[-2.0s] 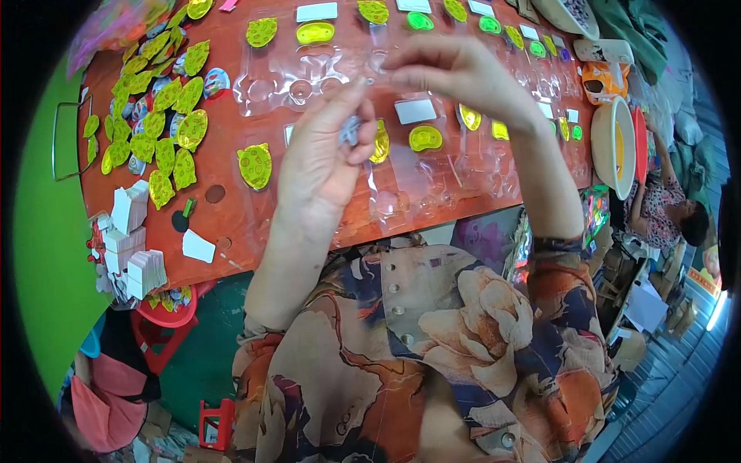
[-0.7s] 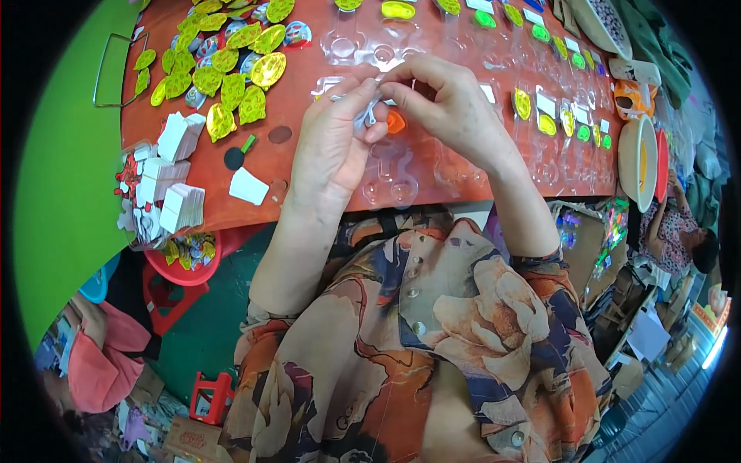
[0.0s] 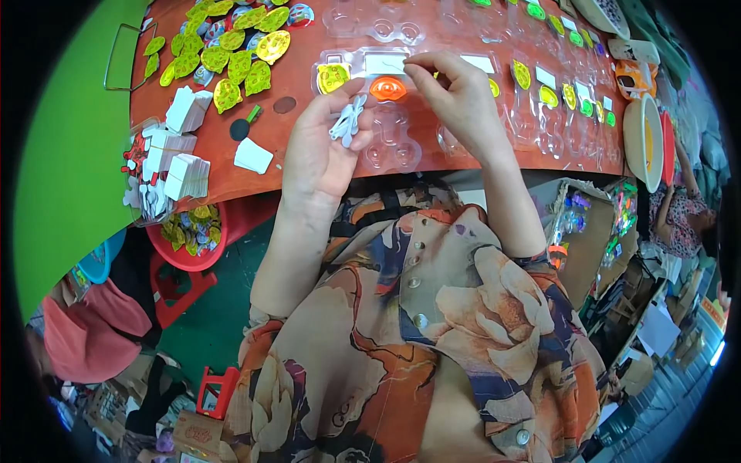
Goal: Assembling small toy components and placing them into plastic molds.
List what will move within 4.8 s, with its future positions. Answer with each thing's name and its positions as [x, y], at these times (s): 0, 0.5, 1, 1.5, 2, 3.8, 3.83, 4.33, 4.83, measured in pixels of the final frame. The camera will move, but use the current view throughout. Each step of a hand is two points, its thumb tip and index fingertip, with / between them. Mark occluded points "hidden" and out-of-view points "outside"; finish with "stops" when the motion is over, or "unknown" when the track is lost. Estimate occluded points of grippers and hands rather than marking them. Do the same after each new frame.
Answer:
bunch of tiny white plastic spoons: [347, 120] [404, 130] [415, 128] [434, 121] [451, 124] [469, 123] [471, 124] [464, 119] [464, 122]
left hand: [346, 95]/[356, 85] [419, 106]/[420, 98] [430, 107]/[430, 106] [458, 102]/[458, 99] [470, 100]/[469, 102] [485, 111]/[485, 106] [486, 111]/[486, 106] [478, 104]/[478, 100] [477, 104]/[476, 99]
right hand: [413, 72]/[413, 66] [430, 117]/[432, 108] [506, 71]/[501, 72] [477, 106]/[470, 100] [513, 77]/[514, 74] [528, 88]/[526, 87] [524, 85]/[521, 83] [506, 89]/[510, 85] [519, 96]/[518, 92]

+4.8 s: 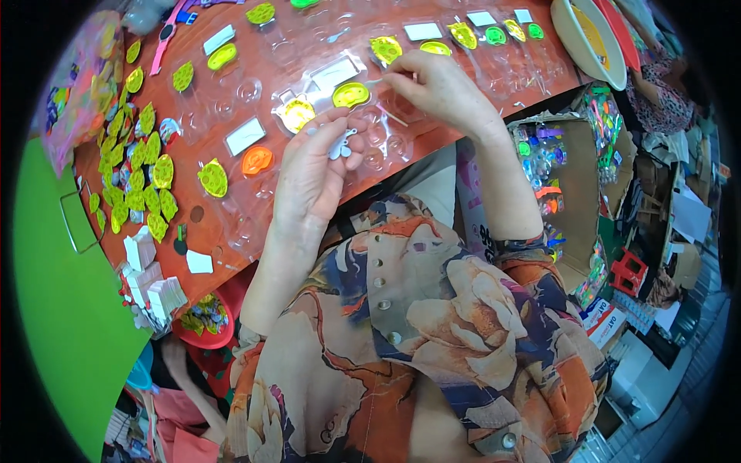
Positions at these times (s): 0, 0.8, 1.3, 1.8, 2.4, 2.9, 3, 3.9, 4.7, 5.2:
bunch of tiny white plastic spoons: [342, 145] [414, 97] [445, 77] [455, 52] [462, 60] [452, 60] [453, 59] [422, 77] [424, 88] [423, 90]
left hand: [342, 121]/[346, 110] [431, 79]/[422, 72] [451, 51]/[456, 56] [455, 24]/[468, 31] [466, 31]/[483, 42] [455, 36]/[462, 39] [455, 37]/[463, 40] [425, 54]/[432, 54] [429, 65]/[432, 65] [426, 67]/[432, 67]
right hand: [393, 76]/[397, 69] [437, 77]/[429, 77] [496, 18]/[496, 21] [480, 37]/[473, 37] [480, 52]/[478, 46] [532, 21]/[527, 15] [529, 18]/[523, 11] [476, 18]/[473, 9] [431, 34]/[435, 28] [429, 30]/[430, 26]

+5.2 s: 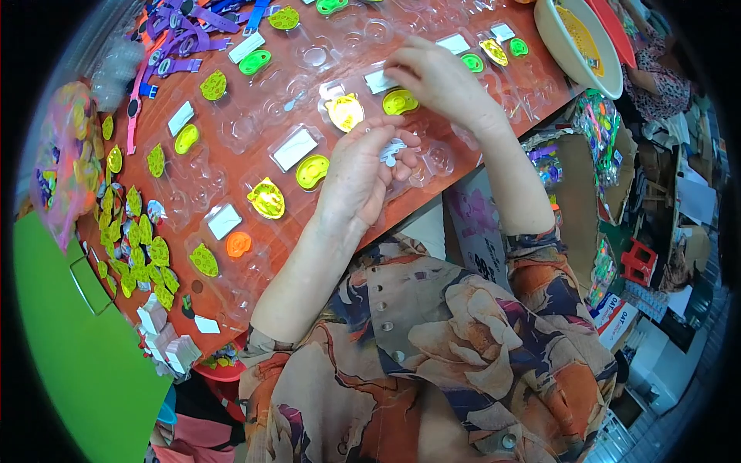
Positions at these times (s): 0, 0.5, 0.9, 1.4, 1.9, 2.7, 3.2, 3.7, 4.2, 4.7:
bunch of tiny white plastic spoons: [393, 152] [394, 152] [393, 156] [369, 146] [375, 140] [358, 135] [347, 131] [345, 126] [330, 129] [317, 132]
tiny white plastic spoon: hidden hidden hidden hidden hidden [371, 91] [363, 74] outside hidden hidden
tiny white plastic spoon: hidden hidden hidden hidden hidden hidden hidden [334, 81] [337, 80] outside
left hand: [392, 125]/[401, 121] [393, 125]/[402, 121] [393, 127]/[402, 124] [365, 121]/[376, 108] [365, 111]/[374, 106] [369, 97]/[384, 105] [354, 81]/[370, 94] [348, 89]/[361, 89] [346, 91]/[359, 96] [304, 109]/[312, 98]
right hand: [395, 72]/[397, 66] [397, 73]/[400, 67] [398, 81]/[404, 76] outside outside [388, 82]/[390, 74] [375, 56]/[378, 57] outside [355, 74]/[356, 67] outside

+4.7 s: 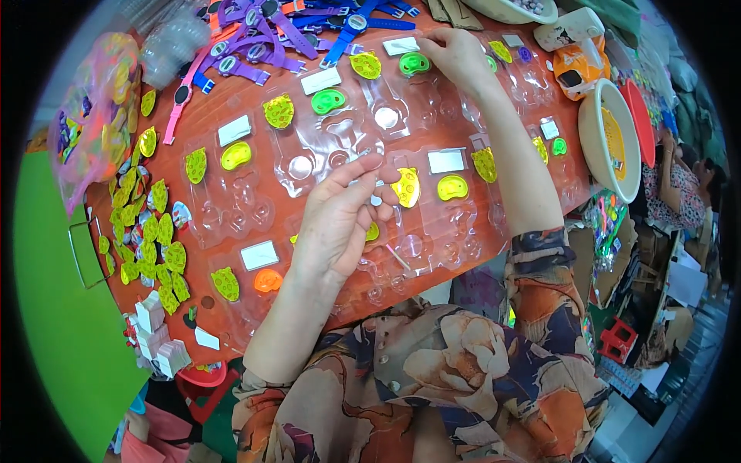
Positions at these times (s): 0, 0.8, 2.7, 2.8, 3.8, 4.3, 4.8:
bunch of tiny white plastic spoons: [376, 197] [410, 251] [599, 147] [610, 139] hidden hidden hidden
yellow perforated plastic basket: [614, 141] [614, 141] [614, 141] [614, 141] [602, 133] [612, 216] [490, 210]
left hand: [372, 172]/[378, 159] [414, 233]/[421, 225] [617, 135]/[609, 138] [632, 123]/[621, 123] [573, 196]/[573, 192] [554, 145]/[548, 161] [471, 239]/[450, 200]
right hand: [423, 41]/[428, 39] [527, 258]/[520, 253] [596, 212]/[598, 205] [600, 211]/[601, 204] [614, 156]/[621, 147] [642, 195]/[647, 177] [535, 194]/[537, 175]

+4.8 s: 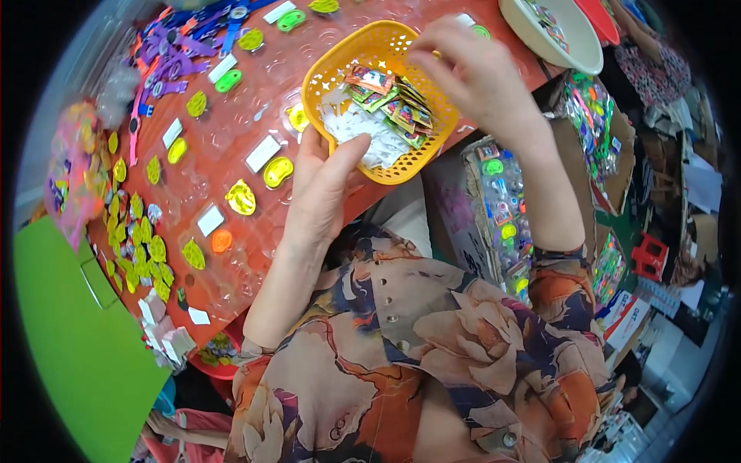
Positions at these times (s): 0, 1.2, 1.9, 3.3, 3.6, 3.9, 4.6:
yellow perforated plastic basket: [381, 102] [295, 104] [282, 90] [234, 125] [236, 131] [227, 136] [218, 150]
small green candy sachet: hidden [291, 97] [284, 78] outside stops
small green candy sachet: hidden hidden hidden [234, 105] [247, 109] [232, 122] [281, 13]
left hand: [363, 135]/[346, 111] [255, 140]/[270, 130] [273, 120]/[275, 104] [221, 164]/[227, 142] [229, 162]/[230, 142] [218, 168]/[224, 148] [206, 189]/[211, 168]
right hand: [415, 63]/[415, 47] outside [298, 71]/[289, 58] [279, 44]/[263, 37] [257, 111]/[249, 97] [246, 120]/[239, 110] [289, 11]/[287, 5]

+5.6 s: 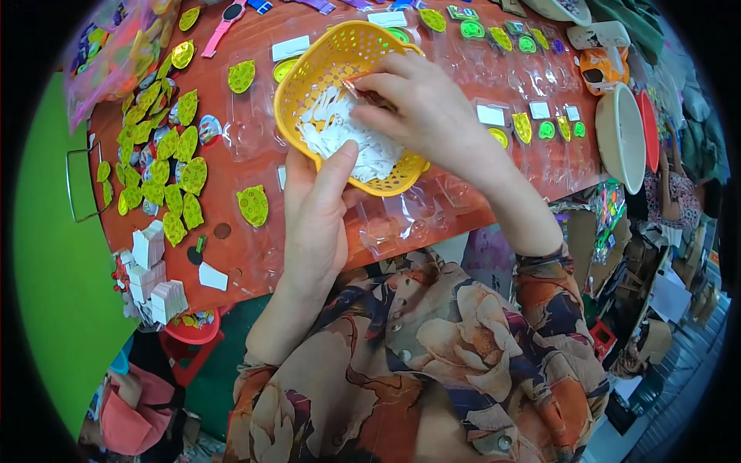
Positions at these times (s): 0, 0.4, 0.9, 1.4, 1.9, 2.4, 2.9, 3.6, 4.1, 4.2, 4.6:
yellow perforated plastic basket: [352, 109] [332, 129] [298, 149] [272, 153] [256, 173] [229, 188] [230, 193] stops
small orange candy sachet: [352, 88] [364, 63] [360, 47] [355, 32] [355, 32] hidden hidden hidden hidden hidden hidden
small yellow-green candy sachet: hidden hidden hidden hidden hidden [307, 34] [321, 34] [317, 20] [306, 34] stops
left hand: [344, 144]/[335, 115] [310, 168]/[308, 140] [272, 196]/[265, 163] [265, 197]/[260, 163] [249, 217]/[242, 182] [218, 236]/[213, 203] [219, 241]/[212, 207] [221, 239]/[218, 205] unknown
right hand: [367, 106]/[370, 89] [383, 60]/[385, 47] [385, 24]/[389, 20] [297, 134]/[311, 118] [290, 158]/[298, 145] [321, 26]/[328, 16] [335, 27]/[336, 10] [326, 20]/[327, 5] [315, 32]/[312, 18] [318, 31]/[316, 18] [318, 34]/[318, 20]

